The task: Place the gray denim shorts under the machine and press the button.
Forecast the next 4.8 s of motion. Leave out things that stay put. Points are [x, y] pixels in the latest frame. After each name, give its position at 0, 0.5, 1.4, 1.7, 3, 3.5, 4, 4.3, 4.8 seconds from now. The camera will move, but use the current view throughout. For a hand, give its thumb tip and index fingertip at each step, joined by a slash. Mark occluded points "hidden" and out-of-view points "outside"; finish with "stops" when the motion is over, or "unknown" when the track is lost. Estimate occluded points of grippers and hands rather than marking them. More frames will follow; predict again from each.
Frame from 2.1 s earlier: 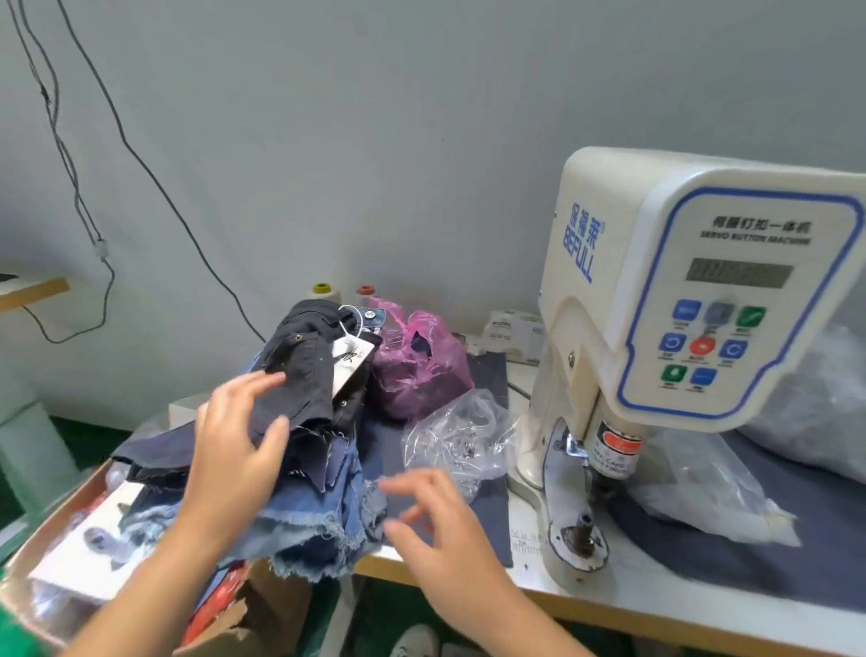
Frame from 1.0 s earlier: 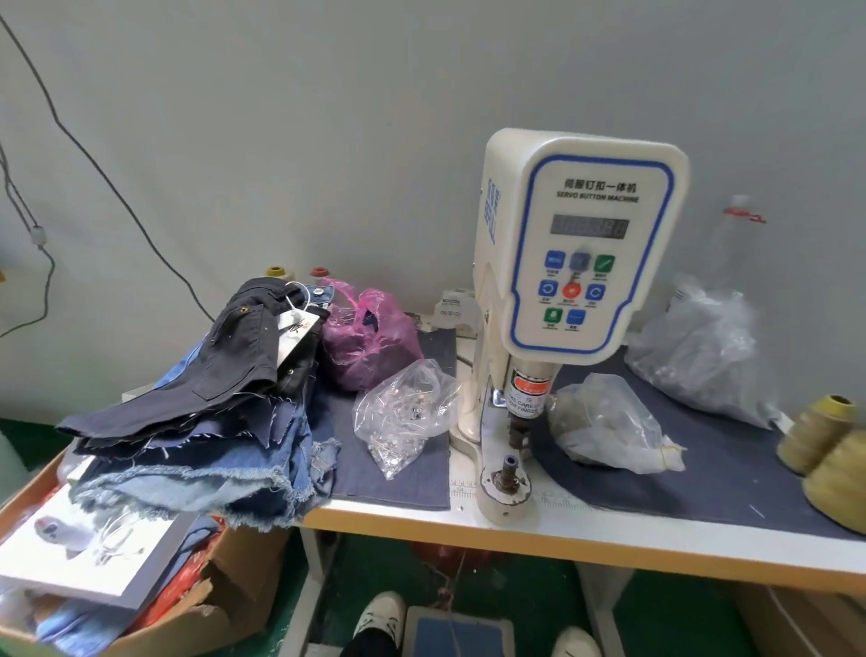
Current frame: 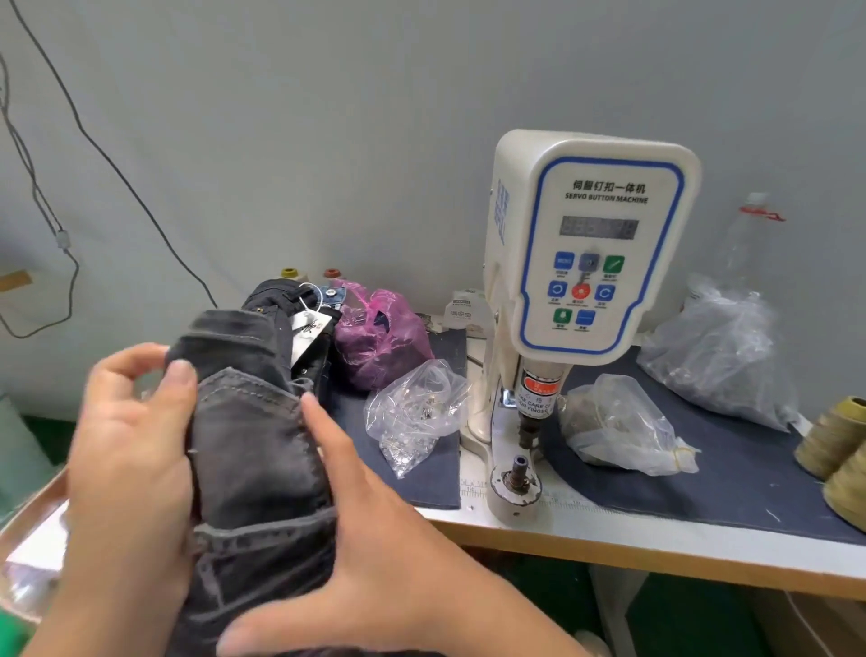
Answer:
gray denim shorts: hidden [345, 472] [303, 392] [304, 382] [293, 377] stops

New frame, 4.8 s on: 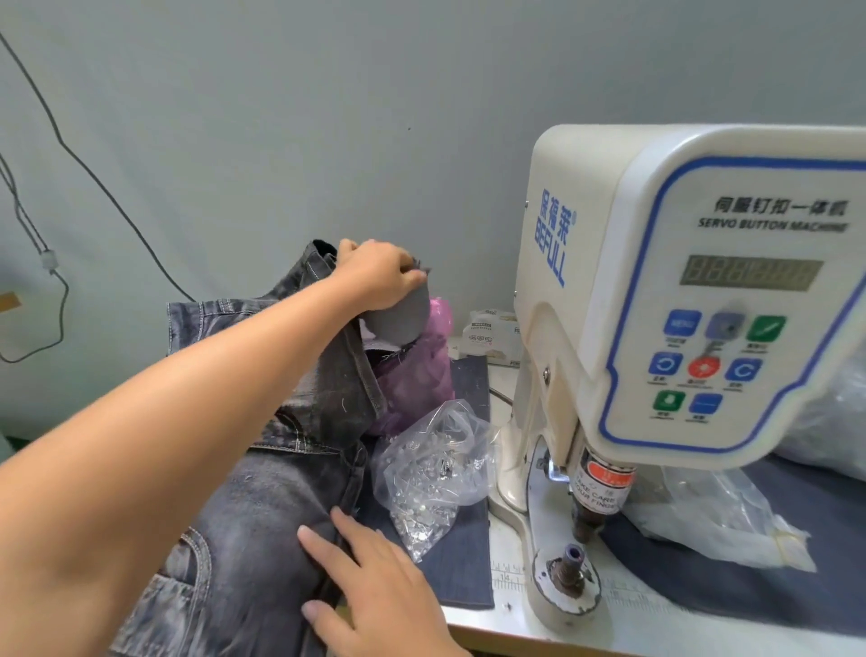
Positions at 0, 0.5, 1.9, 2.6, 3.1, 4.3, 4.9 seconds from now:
bunch of gray and navy fabric pieces: [399, 312] [425, 326] [385, 367] [441, 337] [416, 297] [394, 354] hidden
left hand: [425, 262]/[411, 275] [402, 297]/[411, 303] [386, 340]/[395, 354] [316, 254]/[310, 237] [388, 303]/[413, 288] [375, 363]/[376, 366] [317, 266]/[320, 268]
right hand: [300, 609]/[291, 523] [329, 554]/[312, 513] [377, 357]/[377, 337] [457, 322]/[445, 310] [401, 301]/[412, 279] [418, 352]/[398, 356] [377, 333]/[363, 318]

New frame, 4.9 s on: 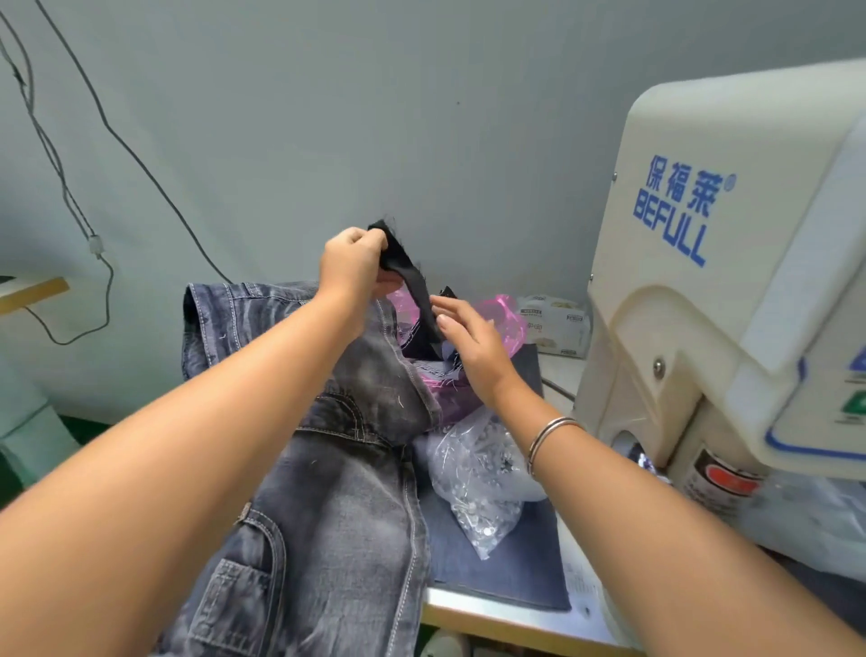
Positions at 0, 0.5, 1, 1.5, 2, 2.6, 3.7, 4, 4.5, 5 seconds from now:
long navy denim strip: hidden hidden hidden [438, 309] [424, 234] [335, 317] [411, 401] [412, 283] [346, 341] [355, 341]
small gray-blue fabric scrap: hidden hidden hidden hidden [438, 368] [434, 337] [419, 305] [396, 185] [327, 289] [334, 266]
black fabric scrap: [410, 284] [442, 322] hidden hidden hidden hidden hidden hidden hidden hidden
left hand: [376, 248]/[381, 250] [407, 304]/[430, 297] [426, 334]/[458, 312] [425, 283]/[425, 291] [372, 150]/[380, 157] [270, 262]/[263, 218] [402, 318]/[418, 300] [372, 230]/[391, 194] [306, 309]/[298, 247] [317, 287]/[324, 263]
right hand: [439, 319]/[422, 303] [469, 377]/[455, 362] [462, 338]/[458, 343] [459, 349]/[456, 359] [456, 325]/[450, 299] [438, 303]/[443, 318] [386, 325]/[389, 301] [432, 336]/[447, 297] [521, 449]/[506, 445] [525, 452]/[510, 450]

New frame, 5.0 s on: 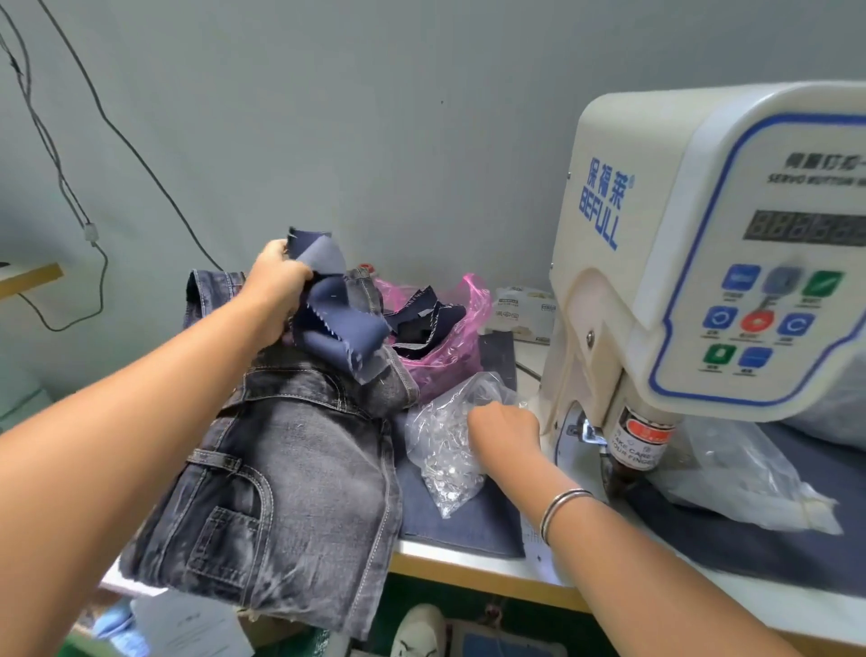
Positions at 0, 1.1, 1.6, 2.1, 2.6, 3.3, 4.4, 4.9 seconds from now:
long navy denim strip: [338, 322] [349, 366] stops
small gray-blue fabric scrap: [319, 253] [367, 324] stops
left hand: [303, 272]/[310, 251] [453, 434]/[472, 404] [469, 446]/[474, 427] [469, 447]/[473, 431] [468, 446]/[473, 429] [599, 495]/[604, 499] [532, 473]/[544, 487] [534, 475]/[543, 487]
right hand: [493, 427]/[481, 425] [501, 490]/[499, 495] [611, 511]/[615, 517] [606, 498]/[613, 510] [617, 516]/[612, 504] [607, 508]/[603, 494] [604, 506]/[602, 506] [758, 436]/[742, 447]

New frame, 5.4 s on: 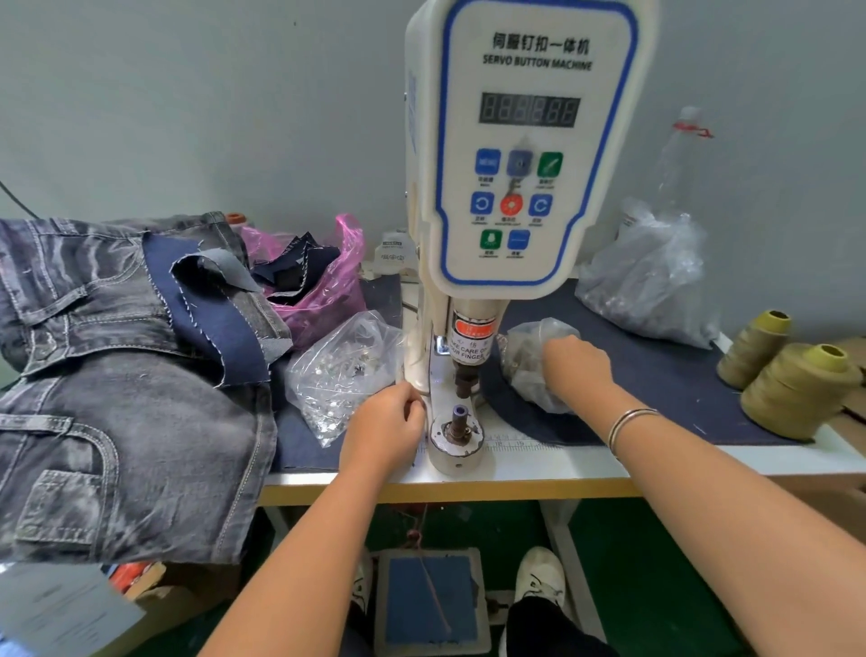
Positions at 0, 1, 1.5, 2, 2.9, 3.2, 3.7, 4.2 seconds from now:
long navy denim strip: [196, 309] [196, 309] [196, 309] [196, 309] [196, 309] [196, 309] [196, 309] [225, 320]
left hand: [414, 400]/[419, 409] [414, 402]/[418, 412] [414, 403]/[419, 413] [414, 404]/[417, 414] [450, 397]/[458, 405] [453, 401]/[458, 405] [372, 345]/[380, 343] [206, 284]/[194, 275]
right hand: [556, 376]/[560, 364] [555, 334]/[557, 341] [470, 401]/[476, 411] [466, 397]/[460, 405] [460, 395]/[453, 401] [462, 396]/[454, 400] [481, 399]/[469, 396] [432, 501]/[409, 500]

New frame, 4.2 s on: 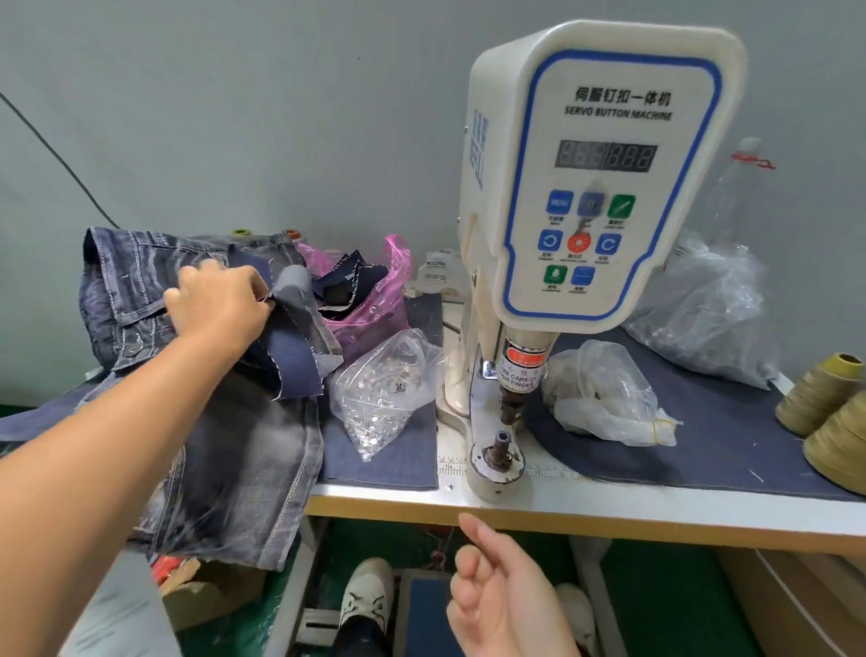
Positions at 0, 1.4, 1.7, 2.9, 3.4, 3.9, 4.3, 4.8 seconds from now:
gray denim shorts: [223, 400] [223, 400] [223, 400] [446, 531] [543, 558] [540, 547] [518, 535] [490, 533]
long navy denim strip: [281, 332] [314, 287] [295, 330] [458, 411] [541, 466] [533, 456] [512, 449] [491, 445]
small gray-blue fabric scrap: [295, 291] hidden [439, 378] stops
left hand: [267, 298]/[257, 288] [308, 253]/[327, 208] [268, 283]/[277, 252] [376, 349]/[350, 348] [454, 445]/[466, 413] [455, 434]/[446, 427] [429, 396]/[416, 403] [409, 392]/[418, 396]
right hand: [472, 527]/[448, 523] [324, 274]/[317, 280] [290, 334]/[299, 346] [528, 441]/[479, 393] [596, 482]/[560, 456] [579, 454]/[559, 406] [562, 472]/[549, 441] [578, 463]/[577, 450]

